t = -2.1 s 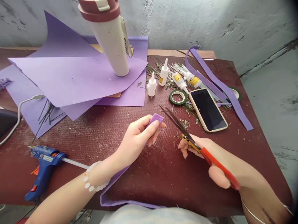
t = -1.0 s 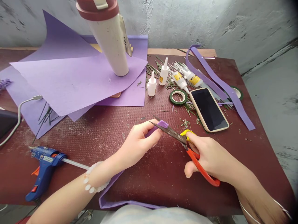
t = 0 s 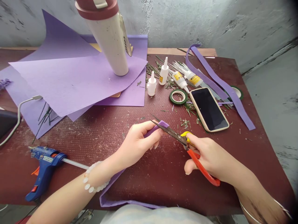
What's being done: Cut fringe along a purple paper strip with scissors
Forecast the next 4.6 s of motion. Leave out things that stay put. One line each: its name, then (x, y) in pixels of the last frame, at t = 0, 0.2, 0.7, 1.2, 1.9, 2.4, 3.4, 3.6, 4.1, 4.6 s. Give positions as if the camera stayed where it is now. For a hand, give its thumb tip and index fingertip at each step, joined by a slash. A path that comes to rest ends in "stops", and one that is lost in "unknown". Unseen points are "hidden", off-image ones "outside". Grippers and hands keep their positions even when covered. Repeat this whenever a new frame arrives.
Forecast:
scissors with red and yellow handles: (186, 144) (186, 144) (187, 146) (189, 148) (186, 147) (187, 147) (188, 148) (188, 148) (189, 147) (191, 150)
long folded purple paper strip: (115, 178) (114, 178) (115, 178) (115, 177) (118, 176) (119, 175) (119, 174) (119, 173) (118, 174) (115, 177)
left hand: (168, 129)/(157, 141) (169, 129)/(158, 141) (168, 128)/(164, 139) (164, 124)/(169, 142) (165, 120)/(169, 140) (165, 121)/(170, 140) (164, 120)/(166, 140) (164, 120)/(167, 141) (165, 124)/(167, 139) (167, 128)/(167, 141)
right hand: (173, 163)/(192, 151) (174, 162)/(192, 151) (183, 162)/(191, 155) (193, 167)/(198, 165) (201, 167)/(196, 165) (191, 168)/(196, 168) (203, 167)/(191, 167) (196, 167)/(190, 167) (203, 167)/(190, 167) (190, 177)/(187, 161)

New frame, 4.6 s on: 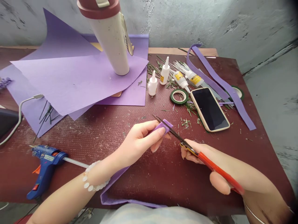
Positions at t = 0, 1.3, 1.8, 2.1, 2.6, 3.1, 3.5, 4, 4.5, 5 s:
left hand: (168, 128)/(168, 141) (169, 130)/(167, 135) (171, 134)/(169, 143) (174, 135)/(170, 147) (168, 129)/(172, 150) (168, 127)/(172, 148) (167, 125)/(173, 148) (168, 123)/(173, 147) (167, 124)/(171, 147) (169, 126)/(173, 148)
right hand: (191, 177)/(187, 161) (179, 177)/(193, 152) (195, 182)/(189, 164) (200, 180)/(185, 162) (198, 182)/(186, 164) (185, 182)/(186, 168) (184, 182)/(189, 168) (186, 178)/(189, 167) (197, 174)/(185, 164) (191, 173)/(182, 165)

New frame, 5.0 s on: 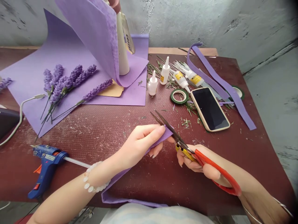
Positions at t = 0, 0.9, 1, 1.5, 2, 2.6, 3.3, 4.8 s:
scissors with red and yellow handles: (188, 149) (185, 139) (184, 139) (185, 142) (185, 144) (189, 148) (187, 147) (187, 141)
left hand: (169, 125)/(173, 147) (167, 127)/(165, 133) (168, 126)/(166, 134) (171, 127)/(164, 136) (171, 127)/(165, 136) (166, 125)/(172, 143) (167, 124)/(170, 142) (165, 122)/(158, 135)
right hand: (191, 173)/(182, 165) (176, 159)/(187, 144) (176, 159)/(188, 145) (177, 165)/(196, 151) (186, 159)/(192, 153) (185, 169)/(196, 165) (178, 176)/(193, 162) (174, 171)/(195, 150)

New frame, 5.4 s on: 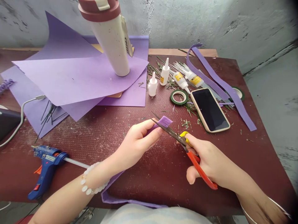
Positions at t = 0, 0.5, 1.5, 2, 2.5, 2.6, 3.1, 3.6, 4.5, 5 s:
scissors with red and yellow handles: (186, 145) (186, 146) (190, 149) (188, 149) (188, 150) (188, 150) (194, 152) (186, 141) (187, 145) (188, 149)
left hand: (167, 127)/(161, 136) (168, 128)/(162, 136) (165, 126)/(169, 143) (167, 127)/(170, 145) (167, 126)/(170, 146) (166, 126)/(170, 145) (165, 128)/(166, 141) (164, 126)/(160, 139) (169, 125)/(159, 141) (164, 124)/(167, 141)
right hand: (176, 177)/(188, 152) (174, 165)/(191, 154) (213, 176)/(191, 165) (194, 177)/(195, 165) (202, 174)/(198, 168) (203, 174)/(198, 167) (188, 184)/(189, 160) (175, 173)/(189, 147) (183, 157)/(189, 154) (182, 165)/(196, 166)

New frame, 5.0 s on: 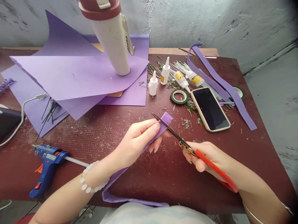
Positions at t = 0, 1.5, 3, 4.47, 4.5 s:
scissors with red and yellow handles: (189, 147) (188, 135) (180, 125) stops
left hand: (164, 123)/(167, 140) (146, 110)/(152, 121) (160, 119)/(163, 131) stops
right hand: (183, 164)/(196, 164) (180, 152)/(192, 143) unknown

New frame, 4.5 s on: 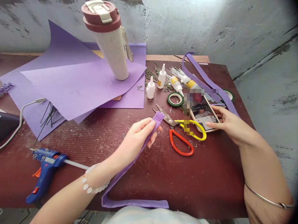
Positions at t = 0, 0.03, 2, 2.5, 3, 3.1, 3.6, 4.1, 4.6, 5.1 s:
scissors with red and yellow handles: (176, 126) (176, 126) (176, 126) (174, 125) (175, 126) (174, 127) (176, 131) (180, 131) stops
long folded purple paper strip: (119, 175) (119, 175) (121, 174) (123, 169) (124, 169) (124, 169) (124, 168) (122, 169) (119, 170) (119, 170)
left hand: (159, 120)/(161, 132) (159, 120)/(161, 132) (159, 121)/(158, 126) (157, 121)/(157, 125) (157, 120)/(157, 125) (155, 117)/(154, 120) (151, 111)/(151, 118) (150, 112)/(151, 118) (161, 121)/(155, 130) (160, 120)/(154, 130)
right hand: (203, 123)/(204, 108) (203, 123)/(204, 108) (164, 158)/(165, 161) (175, 126)/(178, 130) (180, 137)/(180, 131) (179, 136)/(181, 130) (179, 136)/(176, 134) (185, 133)/(179, 130) (185, 135)/(180, 134) (186, 135)/(180, 134)

